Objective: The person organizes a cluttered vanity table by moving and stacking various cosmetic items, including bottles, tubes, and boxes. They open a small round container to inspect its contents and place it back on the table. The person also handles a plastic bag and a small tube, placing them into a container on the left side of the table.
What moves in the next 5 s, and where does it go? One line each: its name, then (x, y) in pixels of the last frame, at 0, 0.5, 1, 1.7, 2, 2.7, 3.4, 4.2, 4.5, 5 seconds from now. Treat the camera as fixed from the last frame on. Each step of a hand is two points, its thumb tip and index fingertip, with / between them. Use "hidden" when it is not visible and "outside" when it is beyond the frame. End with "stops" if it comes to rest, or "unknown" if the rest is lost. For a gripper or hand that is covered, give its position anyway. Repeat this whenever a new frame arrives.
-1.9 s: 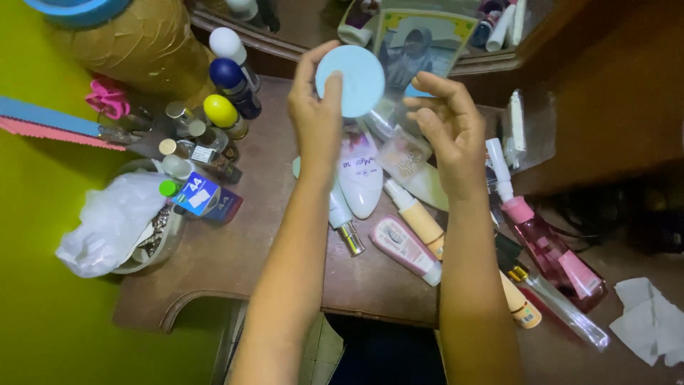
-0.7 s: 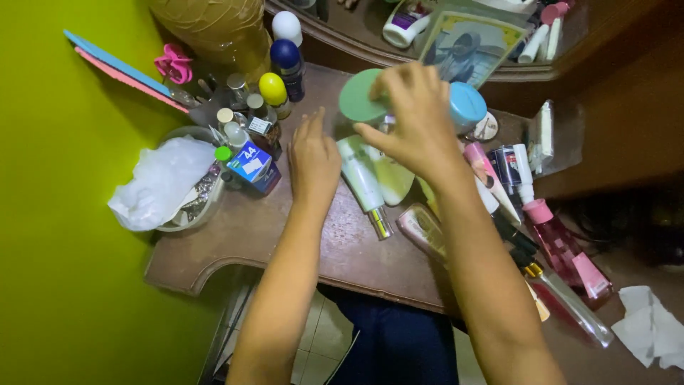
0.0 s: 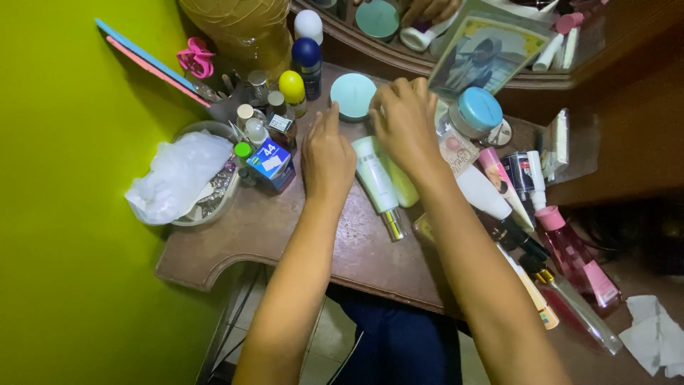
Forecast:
mint green round compact: (353, 95) (346, 83) stops
round patterned pocket mirror: (497, 132) (497, 132) (497, 132) (502, 130) (504, 129) (532, 103) (395, 112) (357, 92) (353, 89) (350, 79)
left hand: (334, 138)/(335, 105) (339, 133)/(340, 101) (342, 131)/(342, 100) (374, 126)/(382, 120) (380, 130)/(387, 124) (392, 137)/(398, 124) (384, 114)/(374, 119) (340, 105)/(337, 103) (338, 104)/(333, 101) (331, 104)/(327, 90)
right hand: (374, 115)/(378, 113) (368, 119)/(361, 121) (371, 120)/(361, 112) (518, 128)/(512, 106) (495, 136)/(504, 111) (549, 99)/(559, 74) (423, 126)/(415, 109) (377, 149)/(371, 131) (371, 149)/(369, 130) (354, 130)/(353, 114)

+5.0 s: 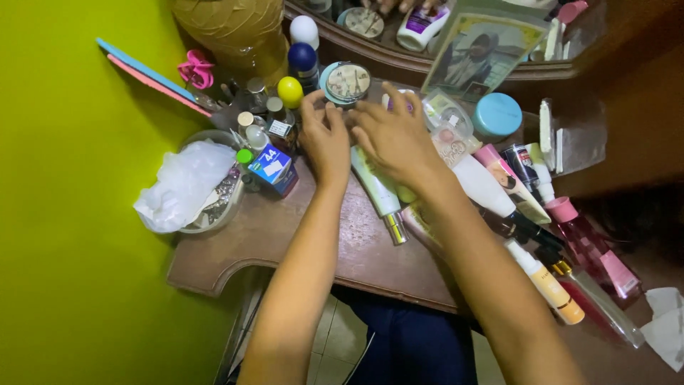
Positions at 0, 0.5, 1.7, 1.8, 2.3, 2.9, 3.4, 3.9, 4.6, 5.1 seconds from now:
jar with blue lid: (496, 117) (496, 117) (498, 114) (498, 113) (503, 113) (504, 106) (476, 111) (463, 108) (433, 110) (383, 79)
left hand: (329, 107)/(324, 93) (332, 119)/(339, 96) (365, 108)/(365, 115) (373, 111)/(374, 121) (399, 105)/(404, 112) (415, 108)/(411, 107) (421, 122)/(421, 101) (418, 124)/(417, 93) (434, 140)/(438, 93) (398, 99)/(383, 63)
right hand: (353, 131)/(352, 116) (367, 117)/(358, 99) (504, 128)/(495, 111) (499, 128)/(499, 109) (484, 125)/(506, 108) (483, 117)/(514, 99) (466, 116)/(488, 102) (457, 120)/(473, 99) (433, 132)/(444, 99) (437, 124)/(436, 115)

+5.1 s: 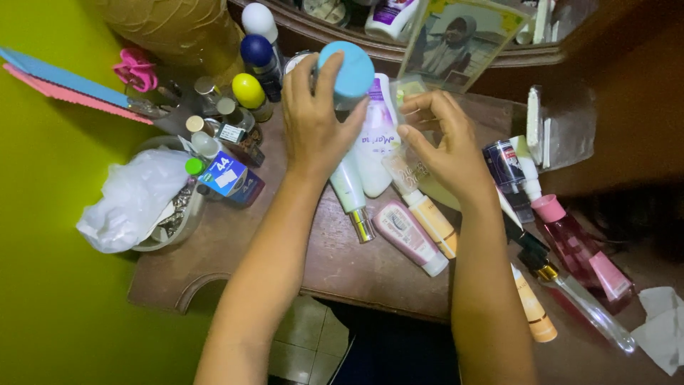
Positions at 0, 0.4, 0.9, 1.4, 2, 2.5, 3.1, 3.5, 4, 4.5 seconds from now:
jar with blue lid: (344, 74) (318, 67) (310, 68) (305, 60) (307, 63) (304, 58) stops
pack of cotton buds: (533, 118) (533, 118) (533, 118) (533, 118) (533, 118) (533, 118) (532, 118) (539, 94) (396, 128) (399, 132)
left hand: (363, 95)/(339, 57) (340, 84)/(308, 49) (332, 84)/(312, 57) (324, 86)/(334, 83) (290, 83)/(300, 76) (301, 81)/(310, 73) (324, 92)/(340, 83) (339, 93)/(347, 79) (373, 124)/(361, 100) (371, 113)/(355, 125)
right hand: (401, 125)/(401, 114) (396, 130)/(395, 119) (395, 131)/(393, 122) (390, 134)/(390, 117) (349, 125)/(325, 97) (349, 128)/(332, 102) (500, 161)/(506, 143) (522, 151)/(526, 126) (456, 140)/(425, 131) (419, 143)/(442, 102)

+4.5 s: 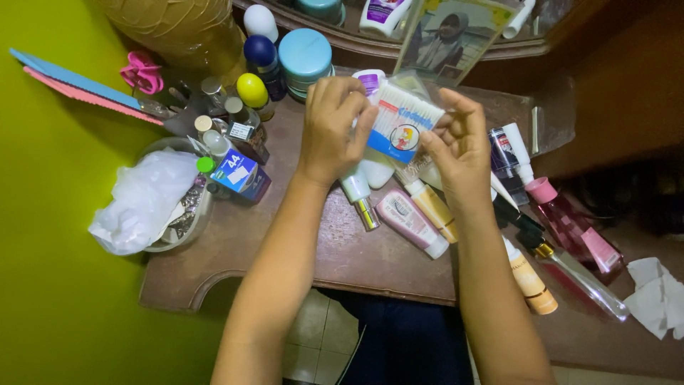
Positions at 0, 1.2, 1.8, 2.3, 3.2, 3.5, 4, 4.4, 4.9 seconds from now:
pack of cotton buds: (402, 124) (227, 260) (140, 184) (112, 192) (138, 184) (118, 169) stops
left hand: (377, 106)/(361, 119) (143, 303)/(85, 296) (123, 244)/(67, 243) (142, 262)/(128, 243) (149, 247)/(104, 229) (133, 233)/(74, 228) (138, 251)/(106, 239) (363, 262)/(360, 260) (434, 247)/(423, 217)
right hand: (422, 133)/(442, 94) (240, 248)/(228, 242) (167, 174)/(139, 165) (121, 163)/(98, 167) (173, 174)/(131, 159) (175, 197)/(142, 198) (156, 247)/(134, 220) (397, 194)/(379, 177) (518, 158)/(539, 134)

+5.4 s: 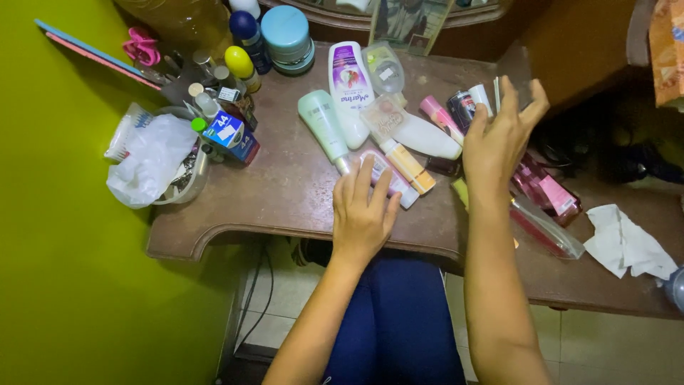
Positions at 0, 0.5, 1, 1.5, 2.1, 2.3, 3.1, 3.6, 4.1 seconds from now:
small clear zip bag: (513, 80) (506, 80) (505, 67) (380, 120) (343, 157) (343, 168) (316, 172) (339, 193) (344, 197)
left hand: (397, 192)/(389, 172) (397, 191)/(387, 174) (442, 185)/(438, 150) (353, 154)/(297, 130) (315, 169)/(316, 164) (314, 173)/(316, 168) (283, 180)/(286, 173) (322, 199)/(317, 184) (315, 192)/(312, 176)
right hand: (483, 105)/(504, 80) (484, 112)/(498, 92) (496, 113)/(505, 86) (422, 126)/(417, 115) (351, 181)/(347, 135) (349, 189)/(344, 159) (335, 192)/(330, 168) (354, 189)/(356, 195) (363, 180)/(354, 171)

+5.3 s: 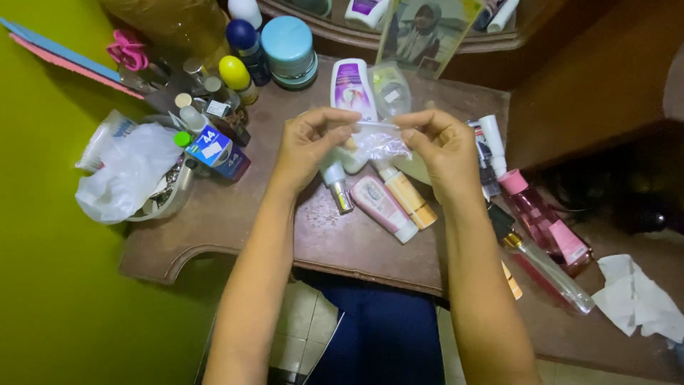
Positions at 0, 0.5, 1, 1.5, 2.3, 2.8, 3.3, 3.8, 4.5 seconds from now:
small clear zip bag: (377, 141) (368, 140) (367, 142) (369, 142) (382, 137) (382, 132) (388, 134) (392, 132) (398, 129)
left hand: (357, 130)/(360, 111) (344, 130)/(353, 133) (350, 134)/(340, 109) (347, 131)/(345, 113) (353, 136)/(358, 113) (354, 130)/(357, 127) (360, 134)/(361, 134) (366, 145)/(354, 148) (373, 146)/(363, 150)
right hand: (401, 132)/(398, 115) (394, 132)/(389, 119) (395, 136)/(395, 113) (408, 129)/(396, 120) (398, 129)/(399, 104) (406, 119)/(407, 112) (397, 122)/(399, 115) (406, 118)/(407, 109) (415, 117)/(444, 110)

